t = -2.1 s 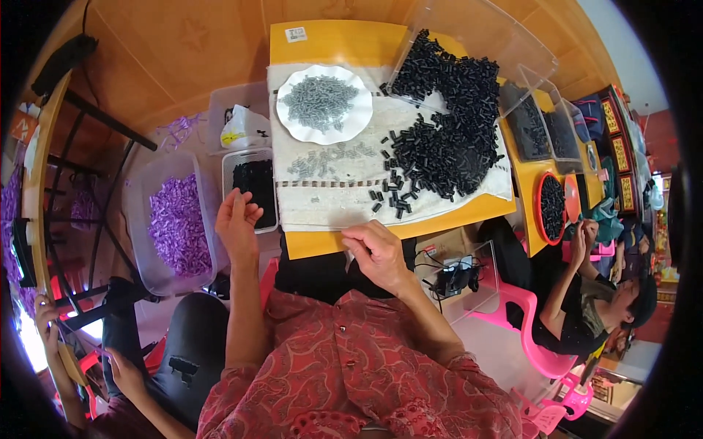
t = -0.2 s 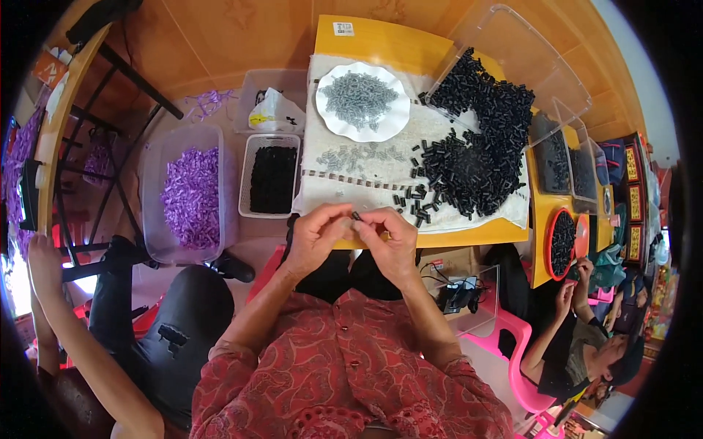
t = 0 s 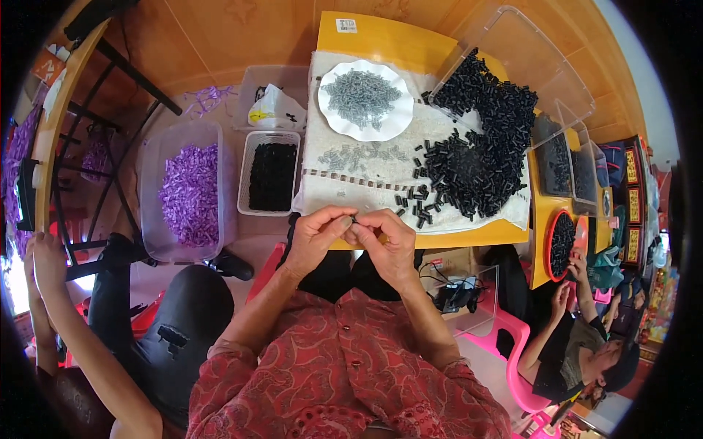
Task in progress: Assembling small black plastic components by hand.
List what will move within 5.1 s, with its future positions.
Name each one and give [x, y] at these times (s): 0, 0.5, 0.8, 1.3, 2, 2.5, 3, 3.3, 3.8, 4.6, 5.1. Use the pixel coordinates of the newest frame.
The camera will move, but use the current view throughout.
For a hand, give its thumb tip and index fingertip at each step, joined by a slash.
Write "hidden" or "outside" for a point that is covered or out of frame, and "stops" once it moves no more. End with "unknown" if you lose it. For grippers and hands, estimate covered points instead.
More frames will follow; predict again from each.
small black plastic body: [353, 218] [347, 214] [345, 209] [344, 210] [344, 208] [343, 208] [340, 207] [340, 207] [345, 211] [349, 214] [349, 216]
tiny grey insert: hidden hidden hidden hidden hidden [362, 196] [353, 201] [353, 202] [346, 206] [350, 210] [350, 212]
left hand: [345, 222]/[354, 214] [340, 216]/[349, 211] [335, 210]/[344, 203] [336, 210]/[345, 203] [335, 208]/[346, 201] [335, 208]/[345, 201] [333, 207]/[344, 196] [334, 206]/[345, 196] [340, 210]/[350, 201] [344, 213]/[351, 205] [345, 216]/[350, 210]
right hand: [361, 226]/[361, 221] [356, 222]/[357, 216] [376, 193]/[377, 187] [370, 183]/[373, 181] [372, 188]/[374, 184] [365, 201]/[367, 193] [357, 208]/[355, 202] [359, 206]/[355, 202] [355, 209]/[351, 205] [357, 213]/[357, 203] [358, 215]/[361, 204]

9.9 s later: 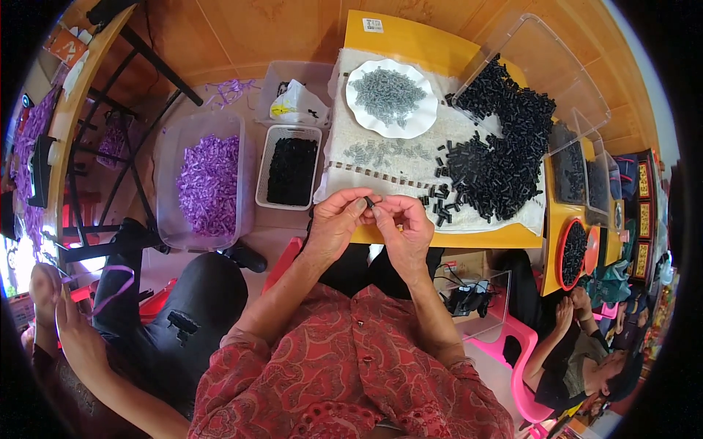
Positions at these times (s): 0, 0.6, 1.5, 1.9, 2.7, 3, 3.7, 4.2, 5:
right hand: [381, 210]/[387, 200] [374, 210]/[383, 198] [374, 216]/[381, 204] [377, 219]/[384, 210] [426, 225]/[429, 223] [451, 210]/[455, 205] [460, 208]/[462, 203] [466, 200]/[468, 190] [464, 194]/[463, 183]

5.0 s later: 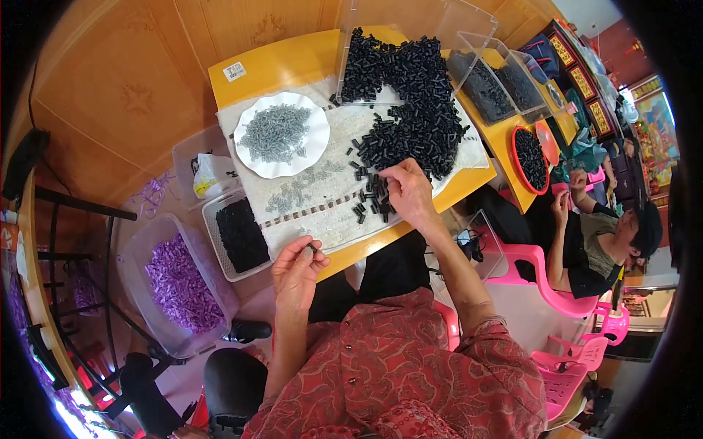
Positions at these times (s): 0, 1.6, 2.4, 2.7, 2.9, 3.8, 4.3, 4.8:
small black plastic cap: hidden [388, 177] [387, 191] [364, 208] [358, 217] [340, 236] [336, 241] [331, 244]
right hand: [395, 178]/[387, 169] [391, 179]/[393, 176] [390, 198]/[392, 188] [373, 209]/[372, 202] [363, 219]/[362, 214] [342, 243]/[340, 237] [339, 248]/[339, 235] [337, 251]/[336, 243]

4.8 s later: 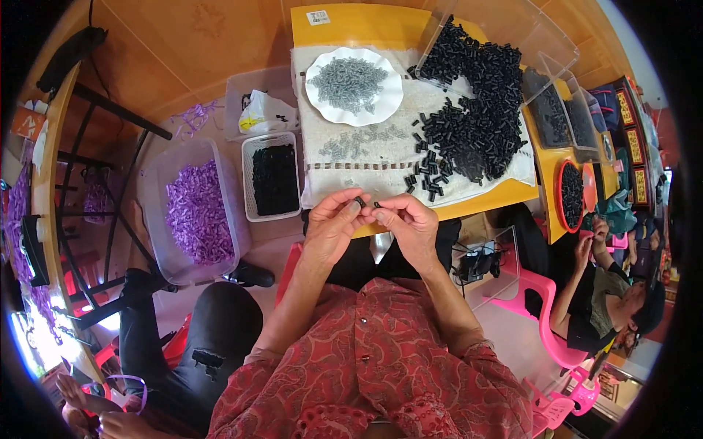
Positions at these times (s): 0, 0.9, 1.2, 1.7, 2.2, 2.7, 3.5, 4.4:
small black plastic cap: [376, 204] [364, 207] [363, 207] [361, 207] [362, 209] stops
left hand: [352, 207]/[358, 191] [348, 204]/[353, 189] [351, 206]/[354, 191] [350, 208]/[353, 195] [349, 207]/[354, 194] [352, 208]/[356, 191] [366, 227]/[361, 191] [352, 210]/[361, 191]
right hand: [380, 213]/[381, 205] [368, 216]/[370, 209] [365, 214]/[371, 209] [362, 214]/[370, 210] [360, 214]/[373, 203] [357, 218]/[367, 196] [360, 217]/[374, 203] [357, 223]/[372, 205]

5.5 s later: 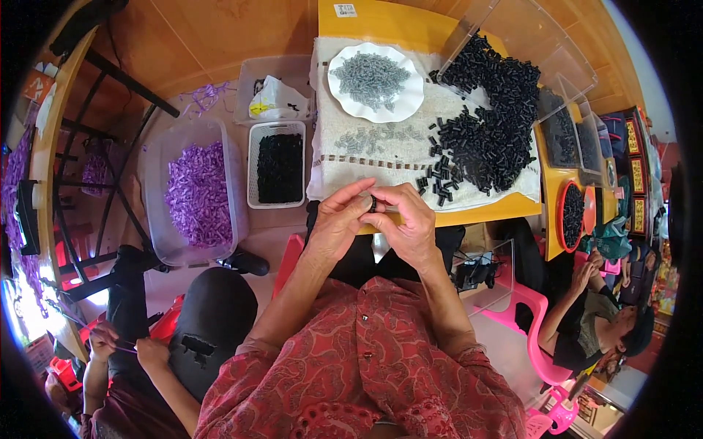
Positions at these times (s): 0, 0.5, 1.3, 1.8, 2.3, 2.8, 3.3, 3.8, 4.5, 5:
small black plastic body: [373, 203] [378, 202] [378, 203] [373, 200] [379, 195] [389, 203] [400, 207] [407, 210] [421, 199] [435, 195]
small black plastic cap: [373, 209] [378, 208] [378, 209] [376, 207] [385, 202] [396, 209] [406, 214] [411, 217] [424, 209] [438, 205]
left hand: [365, 202]/[372, 182] [376, 226]/[379, 185] [375, 222]/[378, 187] [366, 205]/[369, 181] [370, 201]/[375, 183] [381, 209]/[385, 192] [391, 211]/[397, 194] [397, 213]/[405, 196] [411, 202]/[420, 182] [426, 196]/[436, 177]
right hand: [368, 217]/[379, 192] [374, 214]/[384, 195] [376, 214]/[386, 197] [378, 211]/[386, 184] [386, 207]/[395, 201] [397, 214]/[408, 211] [405, 220]/[418, 217] [408, 223]/[423, 219] [419, 218]/[438, 215] [435, 213]/[449, 210]

